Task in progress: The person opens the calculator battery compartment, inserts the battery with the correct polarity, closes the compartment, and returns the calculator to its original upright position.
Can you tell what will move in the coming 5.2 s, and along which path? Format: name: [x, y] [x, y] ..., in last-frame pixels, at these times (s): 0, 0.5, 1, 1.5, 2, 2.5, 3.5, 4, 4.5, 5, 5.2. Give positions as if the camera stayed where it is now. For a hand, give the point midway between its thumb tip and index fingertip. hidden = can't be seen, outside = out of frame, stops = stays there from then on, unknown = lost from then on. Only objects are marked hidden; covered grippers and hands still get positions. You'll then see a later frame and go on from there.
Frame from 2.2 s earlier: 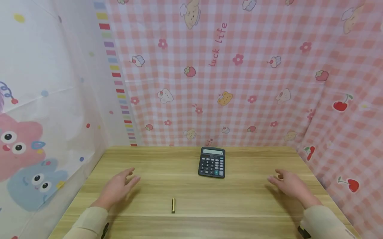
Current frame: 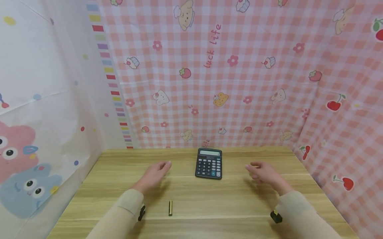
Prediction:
left hand: [170, 160] [175, 157] [181, 157] [188, 158] [190, 158] [195, 157] [195, 157] [195, 157] [197, 160] stops
right hand: [245, 162] [239, 161] [234, 161] [230, 160] [228, 161] [225, 161] [220, 162] stops

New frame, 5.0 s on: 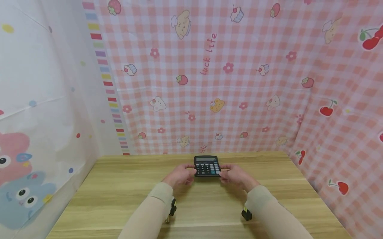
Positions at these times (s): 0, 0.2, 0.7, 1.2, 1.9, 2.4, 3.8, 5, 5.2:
black desktop calculator: [206, 166] [207, 167] [206, 165] [205, 162] [204, 161] [203, 161] [197, 164] [198, 173] [197, 174]
left hand: [195, 166] [194, 166] [194, 165] [192, 164] [191, 163] [191, 164] [184, 168] [184, 177] [184, 177]
right hand: [218, 168] [217, 169] [217, 168] [216, 166] [215, 166] [214, 164] [209, 167] [210, 176] [210, 177]

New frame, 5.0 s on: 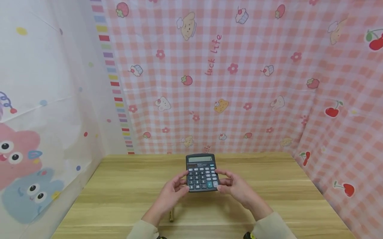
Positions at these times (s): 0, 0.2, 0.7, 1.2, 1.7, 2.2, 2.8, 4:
left hand: [188, 176] [188, 177] [186, 179] [185, 178] [185, 179] [184, 178] [185, 178] [192, 184]
right hand: [214, 176] [214, 177] [212, 178] [211, 177] [211, 175] [211, 174] [214, 169] [222, 171]

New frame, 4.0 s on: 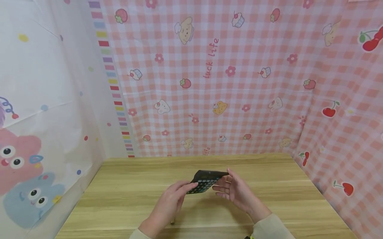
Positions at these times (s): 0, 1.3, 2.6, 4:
black desktop calculator: [204, 181] [203, 185] [201, 193] [200, 190]
right hand: [221, 172] [216, 177] [214, 179] [211, 175]

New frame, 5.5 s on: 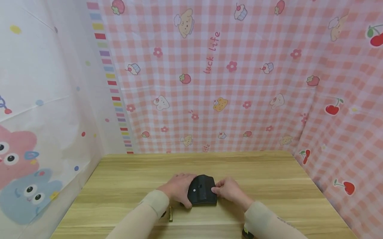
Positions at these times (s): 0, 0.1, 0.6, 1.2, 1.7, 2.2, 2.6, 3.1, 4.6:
left hand: [194, 187] [194, 187] [194, 188] [194, 187] [194, 187] [194, 187] [194, 188] [186, 179] [187, 190]
right hand: [211, 187] [211, 187] [211, 190] [211, 189] [212, 189] [212, 189] [212, 188] [215, 186] [202, 188]

